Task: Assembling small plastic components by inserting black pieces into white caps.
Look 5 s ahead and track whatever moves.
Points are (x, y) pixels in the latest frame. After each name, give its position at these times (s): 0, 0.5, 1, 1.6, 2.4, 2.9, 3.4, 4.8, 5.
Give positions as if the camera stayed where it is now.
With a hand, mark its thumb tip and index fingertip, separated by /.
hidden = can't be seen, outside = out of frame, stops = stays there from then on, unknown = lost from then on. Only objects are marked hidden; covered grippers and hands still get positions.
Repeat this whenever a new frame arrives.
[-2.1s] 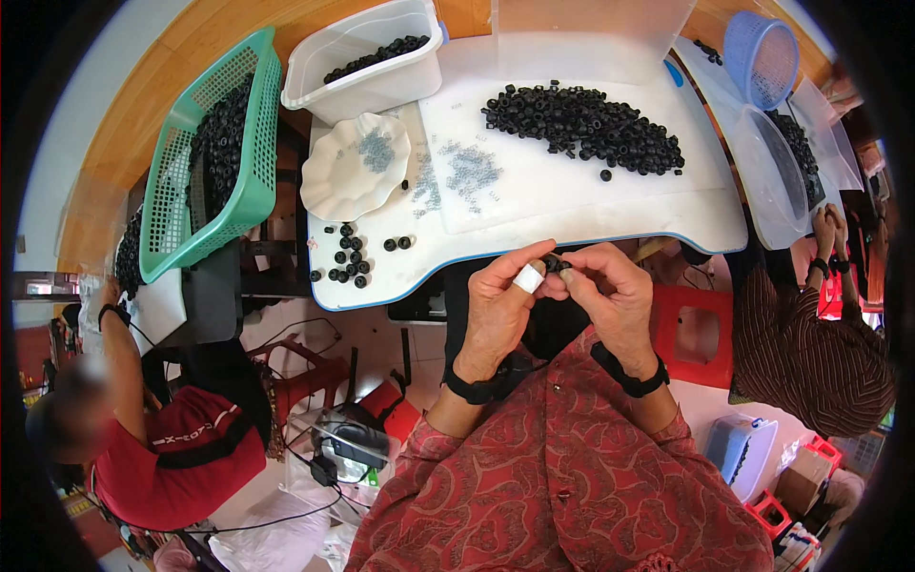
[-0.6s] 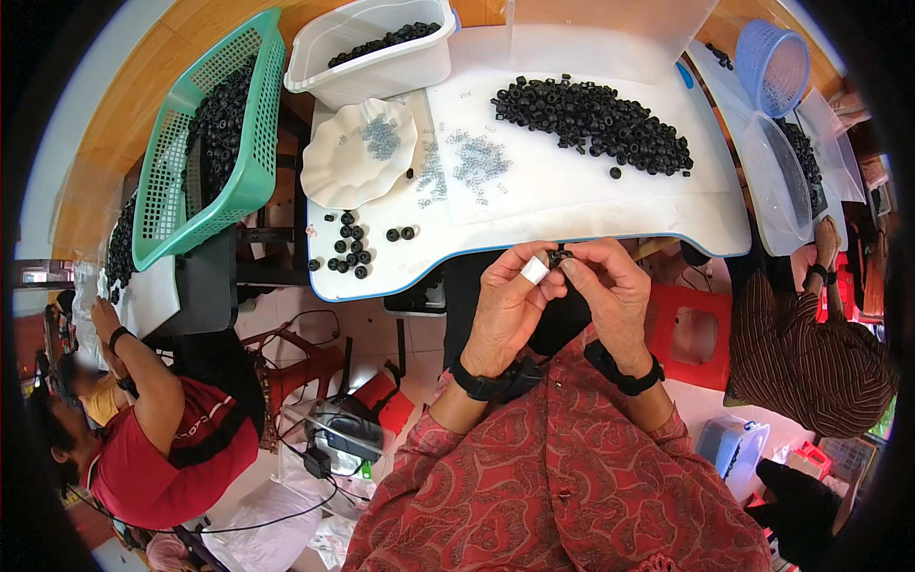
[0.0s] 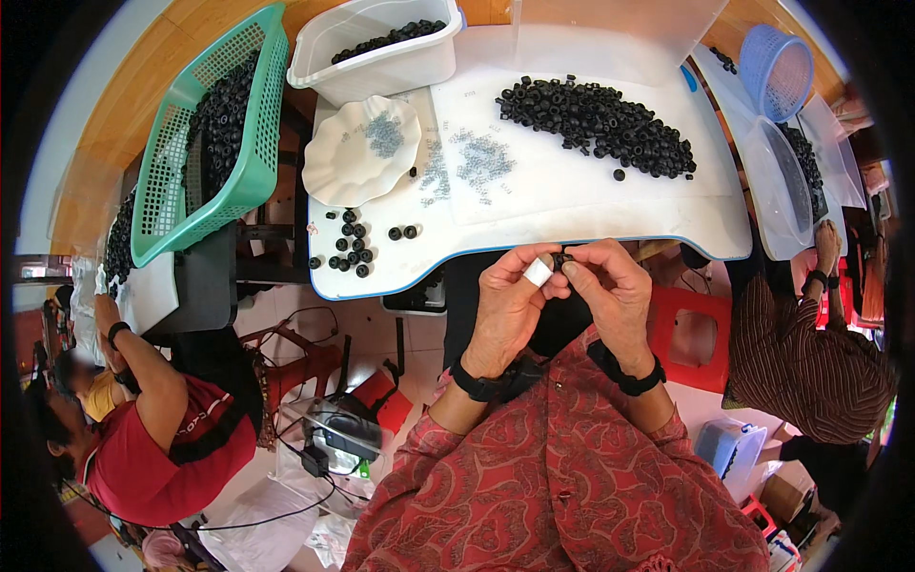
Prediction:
black round plastic cap: (556, 260) (553, 263) (549, 265) (548, 269) (542, 274) hidden hidden (535, 267) (528, 260)
small black plastic insert: (566, 257) (562, 263) (560, 265) (557, 268) (548, 274) hidden hidden hidden (540, 254)
left hand: (544, 262)/(554, 247) (541, 262)/(550, 248) (539, 264)/(545, 249) (537, 269)/(546, 254) (531, 273)/(539, 257) (540, 277)/(543, 261) (542, 277)/(548, 262) (531, 270)/(536, 247) (523, 265)/(529, 239)
right hand: (574, 266)/(574, 255) (571, 270)/(571, 258) (567, 271)/(566, 262) (566, 274)/(565, 265) (552, 279)/(556, 270) (547, 286)/(549, 276) (540, 291)/(548, 276) (551, 274)/(550, 262) (556, 271)/(559, 254)

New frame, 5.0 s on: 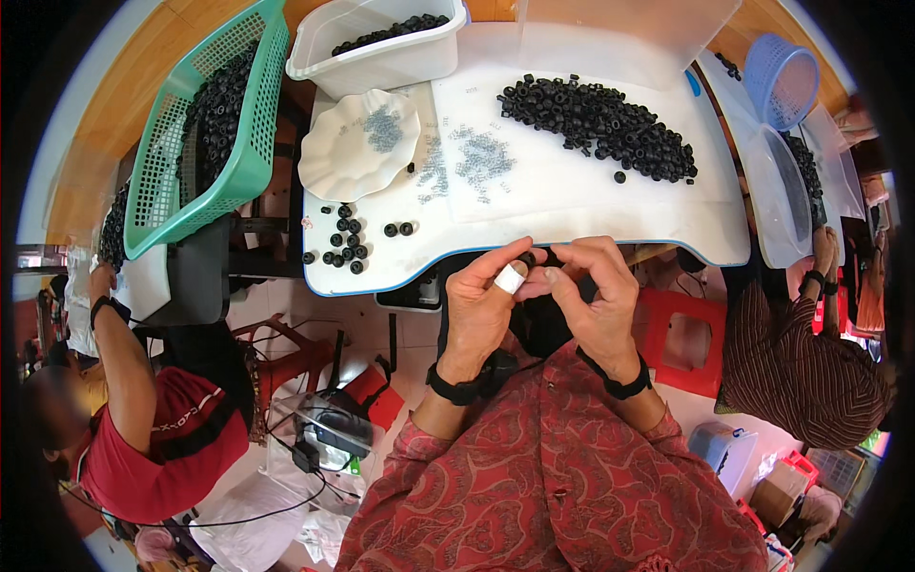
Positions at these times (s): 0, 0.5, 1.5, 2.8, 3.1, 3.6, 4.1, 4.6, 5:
black round plastic cap: (526, 260) (532, 266) (528, 261) (515, 264) (495, 252) (496, 248) (497, 255) (517, 260) (532, 264)
small black plastic insert: (539, 255) hidden hidden (546, 272) hidden hidden hidden hidden hidden
left hand: (521, 265)/(528, 239) (529, 281)/(533, 243) (526, 276)/(532, 245) (498, 271)/(512, 242) (478, 261)/(491, 234) (479, 258)/(493, 230) (481, 266)/(496, 233) (519, 269)/(525, 243) (533, 275)/(538, 260)
right hand: (555, 273)/(558, 255) (523, 298)/(541, 237) (512, 284)/(524, 237) (552, 274)/(557, 258) (511, 268)/(516, 284) (497, 280)/(493, 282) (513, 297)/(519, 295) (544, 276)/(535, 255) (547, 280)/(541, 269)

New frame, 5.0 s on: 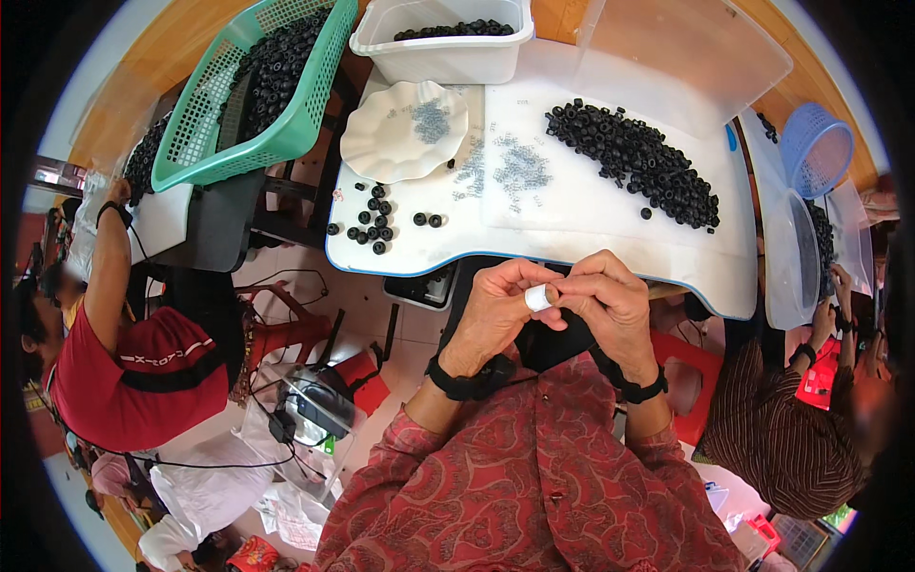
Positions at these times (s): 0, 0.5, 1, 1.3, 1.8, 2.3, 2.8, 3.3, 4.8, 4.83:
black round plastic cap: (551, 277) (567, 285) (569, 285) (569, 288) (566, 287) (560, 285) (554, 282) (549, 279) stops
left hand: (549, 288)/(557, 276) (560, 296)/(568, 272) (567, 300)/(570, 272) (567, 301)/(571, 275) (563, 300)/(569, 274) (560, 294)/(564, 274) (559, 293)/(565, 276) (547, 283)/(555, 266) (532, 284)/(551, 257) (532, 285)/(552, 257)
right hand: (562, 296)/(559, 283) (579, 295)/(583, 279) (584, 295)/(587, 279) (582, 294)/(586, 281) (579, 297)/(582, 284) (567, 299)/(576, 288) (566, 298)/(573, 290) (560, 295)/(576, 268) (513, 297)/(550, 248) (513, 300)/(553, 247)

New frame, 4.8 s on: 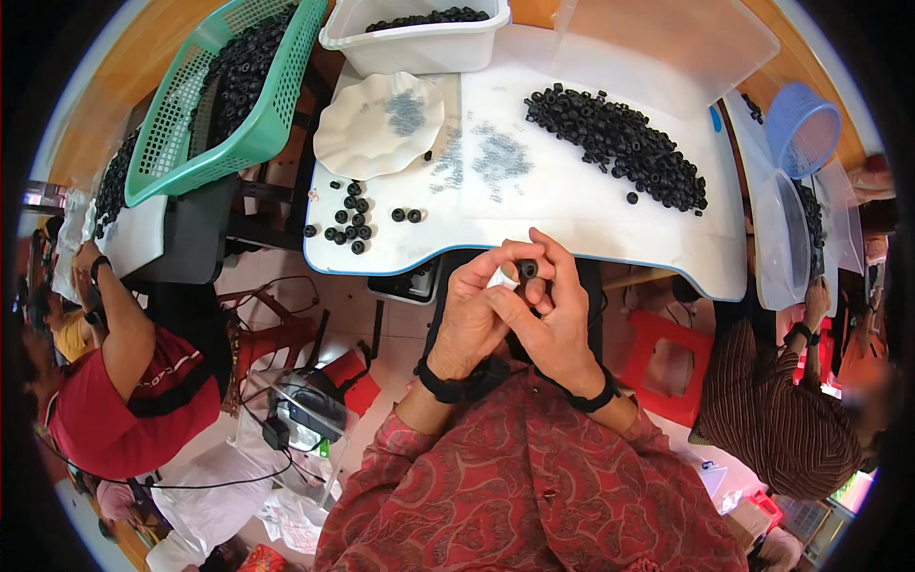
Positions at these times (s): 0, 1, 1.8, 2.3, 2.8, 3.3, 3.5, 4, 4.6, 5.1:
black round plastic cap: (528, 269) (538, 259) (544, 266) (529, 240) (498, 44) hidden hidden hidden hidden hidden
small black plastic insert: hidden (540, 259) (544, 266) (529, 240) (498, 44) hidden hidden hidden hidden hidden
black round plastic cap: (632, 197) (632, 197) (632, 197) (632, 197) (632, 197) (632, 197) (632, 197) (632, 197) (609, 197) (569, 206)
left hand: (517, 278)/(537, 247) (518, 259)/(536, 248) (522, 270)/(538, 245) (484, 234)/(492, 219) (462, 220)/(466, 208) (455, 219)/(460, 205) (458, 221)/(461, 206) (452, 221)/(455, 206) (456, 224)/(457, 211) (546, 230)/(554, 202)
right hand: (498, 294)/(537, 237) (539, 274)/(547, 251) (561, 274)/(560, 260) (543, 250)/(541, 241) (508, 46)/(505, 45) (533, 139)/(535, 140) (534, 198)/(538, 188) (547, 198)/(551, 195) (613, 202)/(617, 198) (576, 207)/(575, 198)

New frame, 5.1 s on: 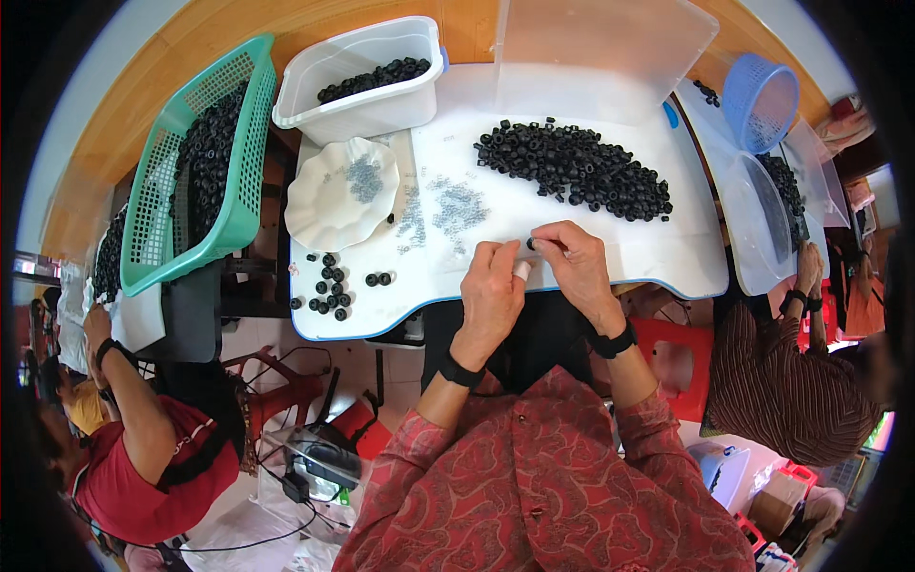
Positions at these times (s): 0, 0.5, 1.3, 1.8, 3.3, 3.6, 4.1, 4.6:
black round plastic cap: (532, 243) (516, 254) (503, 279) (505, 286) (497, 291) (495, 280) stops
tiny clear plastic piece: hidden (533, 258) (520, 285) (514, 289) hidden hidden hidden hidden
left hand: (515, 269)/(517, 242) (509, 267)/(513, 245) (493, 284)/(502, 262) (497, 289)/(504, 270) (488, 293)/(497, 278) (486, 282)/(494, 266) stops
right hand: (540, 241)/(538, 234) (544, 255)/(536, 249) (527, 285)/(529, 269) (526, 291)/(525, 274) (515, 297)/(508, 294) (521, 275)/(516, 271) (570, 213)/(568, 202) (565, 207)/(564, 199)

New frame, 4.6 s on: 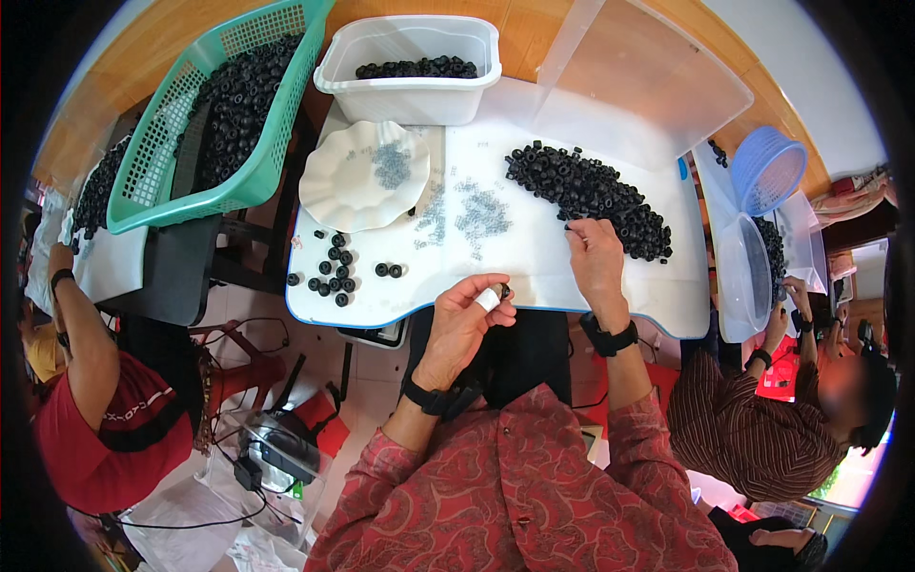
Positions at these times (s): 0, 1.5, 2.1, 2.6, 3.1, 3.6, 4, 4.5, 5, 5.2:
black round plastic cap: (505, 290) (502, 287) (518, 296) (522, 300) (524, 303) (525, 306) (525, 310) (524, 308) hidden hidden
small black plastic insert: (568, 227) (557, 267) (541, 292) (534, 298) (536, 300) (537, 302) (535, 308) (534, 306) hidden hidden
left hand: (494, 291)/(505, 277) (491, 289)/(500, 274) (504, 296)/(518, 282) (509, 300)/(521, 285) (509, 303)/(522, 287) (513, 308)/(523, 289) (515, 310)/(523, 292) (513, 311)/(518, 292) stops
right hand: (577, 234)/(577, 227) (559, 271)/(559, 262) (545, 297)/(540, 282) (537, 305)/(537, 292) unknown

